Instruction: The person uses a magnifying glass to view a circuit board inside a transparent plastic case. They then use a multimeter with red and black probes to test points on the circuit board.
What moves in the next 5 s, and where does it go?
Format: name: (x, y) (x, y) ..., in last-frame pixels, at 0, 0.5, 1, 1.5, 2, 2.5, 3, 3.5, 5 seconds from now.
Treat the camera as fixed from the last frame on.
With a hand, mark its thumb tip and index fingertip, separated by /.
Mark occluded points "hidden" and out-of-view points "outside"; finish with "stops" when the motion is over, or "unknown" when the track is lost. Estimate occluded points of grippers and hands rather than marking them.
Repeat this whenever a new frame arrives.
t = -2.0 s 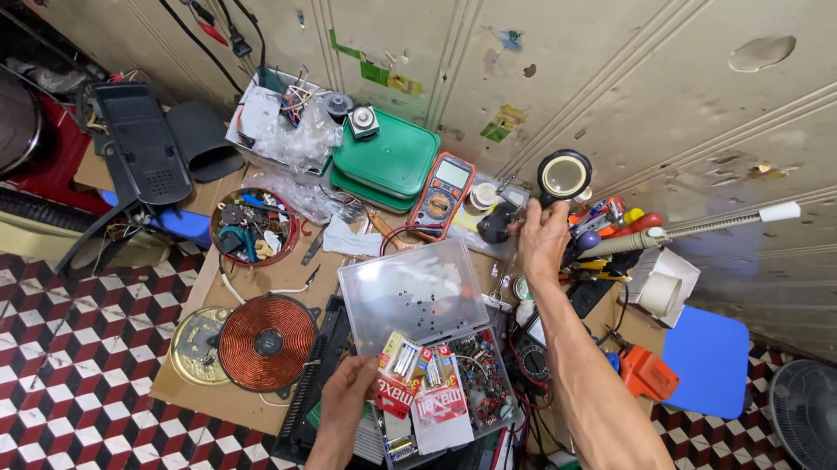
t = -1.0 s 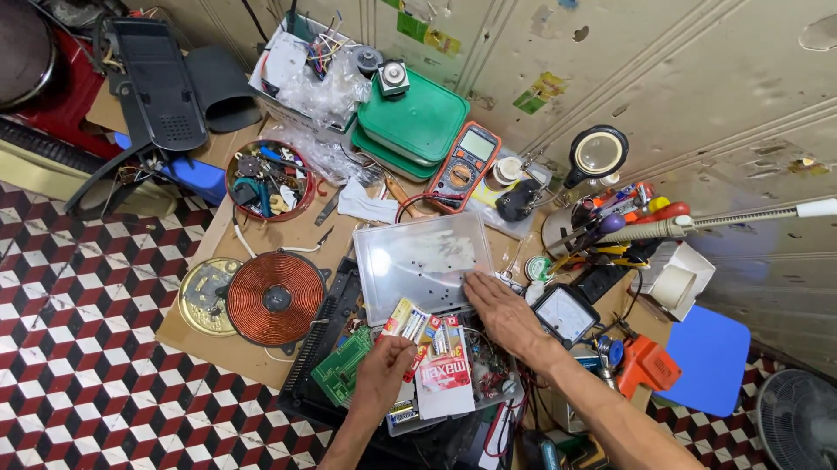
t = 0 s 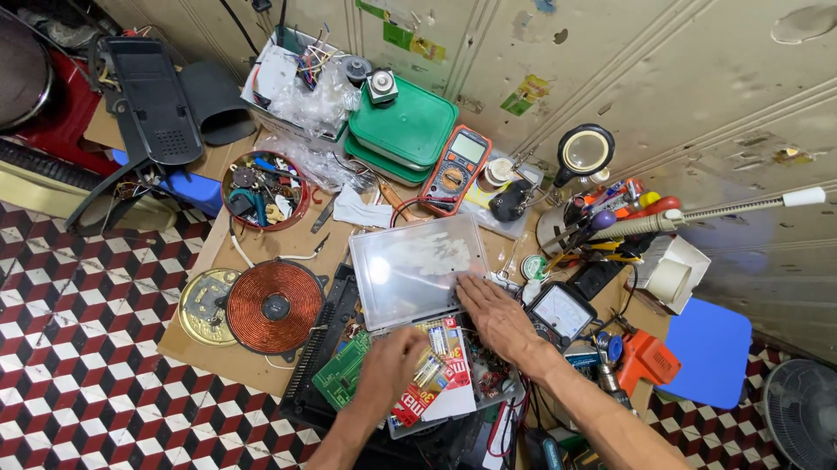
clear plastic parts case: (429, 317) (441, 307) (438, 299) (437, 309) (451, 318) (488, 346) (446, 312) (472, 340) (472, 340)
red Maxell battery pack: (421, 388) (423, 371) stops
black analog multimeter: (556, 320) (556, 320) (556, 320) (556, 320) (556, 320) (556, 320) (552, 317) (558, 324) (789, 434)
left hand: (425, 344)/(422, 340) (391, 294)/(386, 291) (389, 296)/(382, 294) (374, 293)/(376, 288) (410, 333)/(411, 328) (436, 376)/(434, 369) (382, 386)/(381, 380) (447, 428)/(444, 421) (691, 432)/(689, 418)
right hand: (479, 314)/(458, 285) (437, 306)/(442, 273) (424, 325)/(429, 297) (493, 328)/(497, 304) (586, 400)/(571, 387) (568, 366)/(571, 358) (558, 313)/(572, 315) (521, 351)/(528, 336) outside/(819, 373)

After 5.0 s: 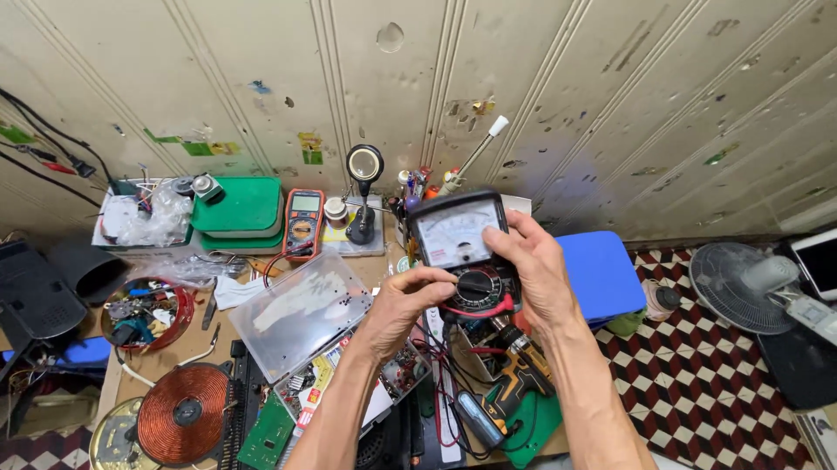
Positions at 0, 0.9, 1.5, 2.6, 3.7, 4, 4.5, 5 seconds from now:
black analog multimeter: (466, 255) (387, 216) (439, 291) (434, 282) stops
red test probe: (488, 350) (488, 350) (488, 350) (488, 350) (497, 367) (546, 352) (452, 347) (432, 394)
left hand: (452, 295)/(457, 290) (379, 234)/(381, 224) (433, 295)/(437, 292) (454, 305)/(458, 305) (412, 254)/(414, 258) (428, 336)/(430, 342) (452, 348)/(461, 358) (431, 378)/(437, 376)
right hand: (493, 231)/(487, 214) (523, 334)/(498, 333) (474, 349)/(454, 343) (468, 368)/(468, 353) (529, 348)/(516, 347) (551, 325)/(543, 317) (464, 444)/(450, 416) (485, 334)/(472, 326)

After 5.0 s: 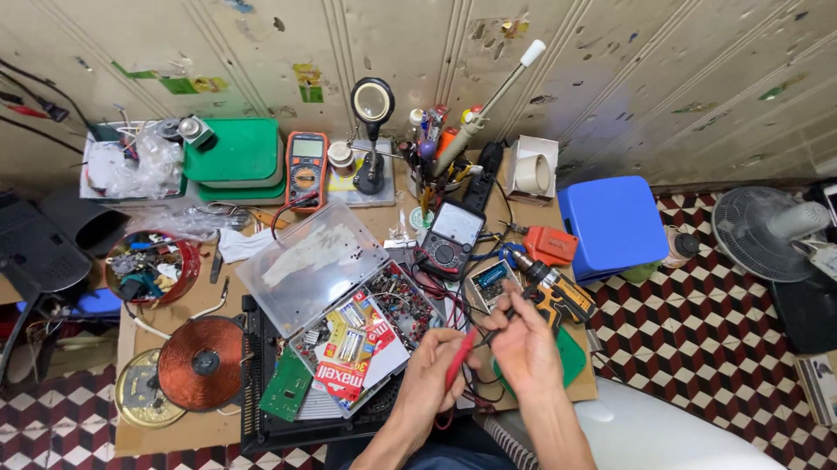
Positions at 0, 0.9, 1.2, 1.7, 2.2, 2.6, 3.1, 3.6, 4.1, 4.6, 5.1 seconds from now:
red test probe: (459, 356) (424, 372) (412, 375) (402, 381) (401, 380) (388, 382) (377, 399) (382, 452) (345, 464) stops
black test probe: (489, 337) (454, 377) (439, 367) (427, 371) (424, 367) (432, 356) (436, 332) (450, 327) (448, 342) stops
left hand: (462, 345)/(467, 342) (390, 332)/(402, 323) (371, 330)/(383, 321) (372, 332)/(381, 323) (370, 333)/(379, 317) (375, 334)/(378, 315) (402, 357)/(402, 330) (417, 408)/(428, 412) (411, 372)/(413, 362) (408, 373)/(409, 363) (408, 363)/(413, 362)
right hand: (519, 297)/(503, 288) (423, 372)/(422, 348) (408, 370)/(410, 347) (399, 377)/(399, 353) (394, 374)/(396, 350) (404, 360)/(402, 346) (414, 347)/(413, 350) (428, 343)/(432, 344) (426, 353)/(426, 355) (425, 356)/(424, 357) (427, 346)/(426, 346)

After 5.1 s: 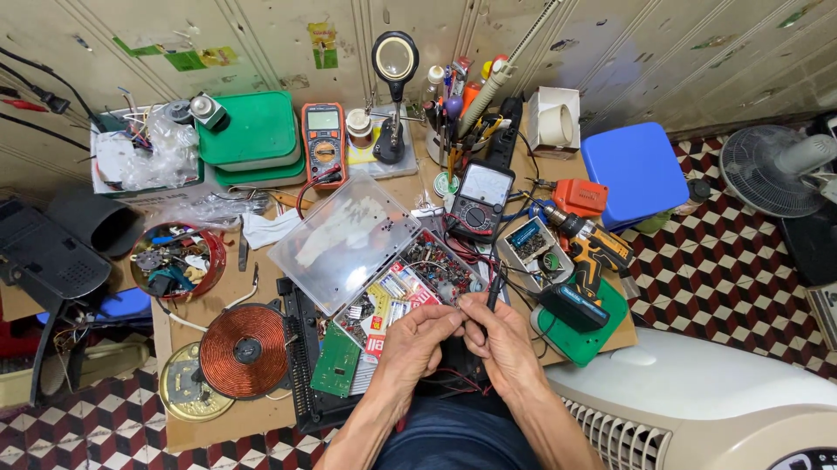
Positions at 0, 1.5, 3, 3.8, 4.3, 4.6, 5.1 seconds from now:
red test probe: (402, 420) (417, 369) (412, 356) (413, 351) stops
black test probe: (493, 295) (471, 304) (466, 356) stops
tiny black electronic component: (462, 309) (449, 328) (436, 321) stops
left hand: (457, 319)/(459, 318) (441, 337)/(449, 335) (425, 324)/(432, 322) stops
right hand: (468, 303)/(467, 303) (451, 320)/(453, 323) (450, 332)/(439, 316) (448, 331)/(436, 319) (449, 331)/(438, 318) (451, 332)/(439, 320) (459, 331)/(444, 319)

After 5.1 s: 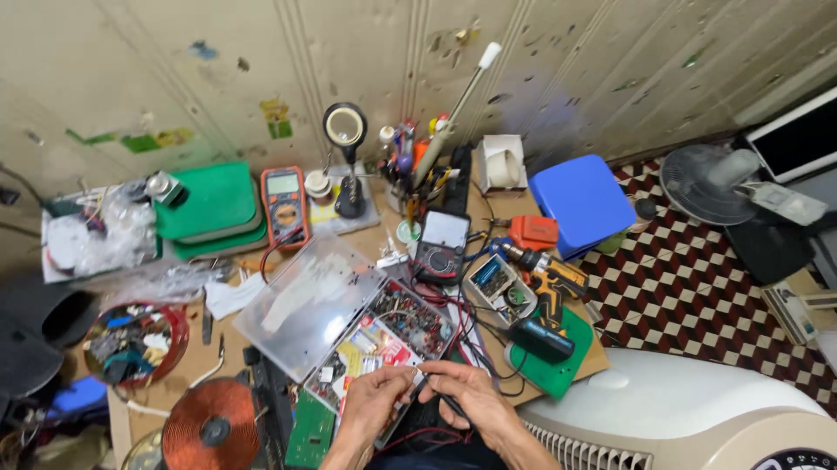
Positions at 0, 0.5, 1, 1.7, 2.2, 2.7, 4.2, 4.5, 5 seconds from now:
red test probe: (396, 402) (419, 381) (430, 369) stops
black test probe: (452, 403) (477, 381) (483, 369) (482, 375) stops
tiny black electronic component: (416, 371) (446, 349) (452, 336) stops
left hand: (406, 376)/(414, 376) (436, 351)/(442, 354) (445, 339)/(450, 341) stops
right hand: (437, 380)/(421, 369) (466, 358)/(450, 349) (472, 349)/(456, 337) stops

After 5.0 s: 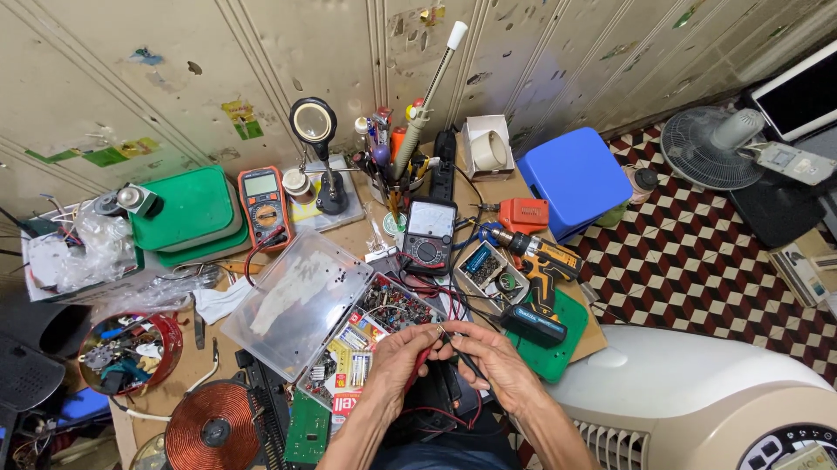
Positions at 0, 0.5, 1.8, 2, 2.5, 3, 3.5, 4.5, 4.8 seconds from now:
red test probe: (421, 359) (421, 359) (424, 354) (425, 350) (423, 356) (419, 364) (423, 370) (453, 325) (453, 323)
black test probe: (467, 362) (467, 361) (468, 357) (467, 354) (473, 355) (452, 389) (443, 394) (452, 383) (449, 382)
tiny black electronic component: (441, 329) (439, 327) (442, 324) (441, 324) (438, 324) (427, 317) (429, 320) (431, 328) (432, 328)
left hand: (431, 333)/(439, 331) (431, 332)/(440, 331) (433, 327)/(443, 326) (432, 326)/(443, 325) (430, 330)/(439, 327) (421, 324)/(426, 318) (420, 327)/(425, 320) stops
right hand: (455, 340)/(441, 330) (455, 340)/(441, 329) (459, 336)/(445, 324) (460, 335)/(445, 324) (465, 331)/(453, 323) (447, 361)/(439, 360) (434, 368)/(425, 366) (442, 348)/(438, 342) (441, 345)/(436, 342)

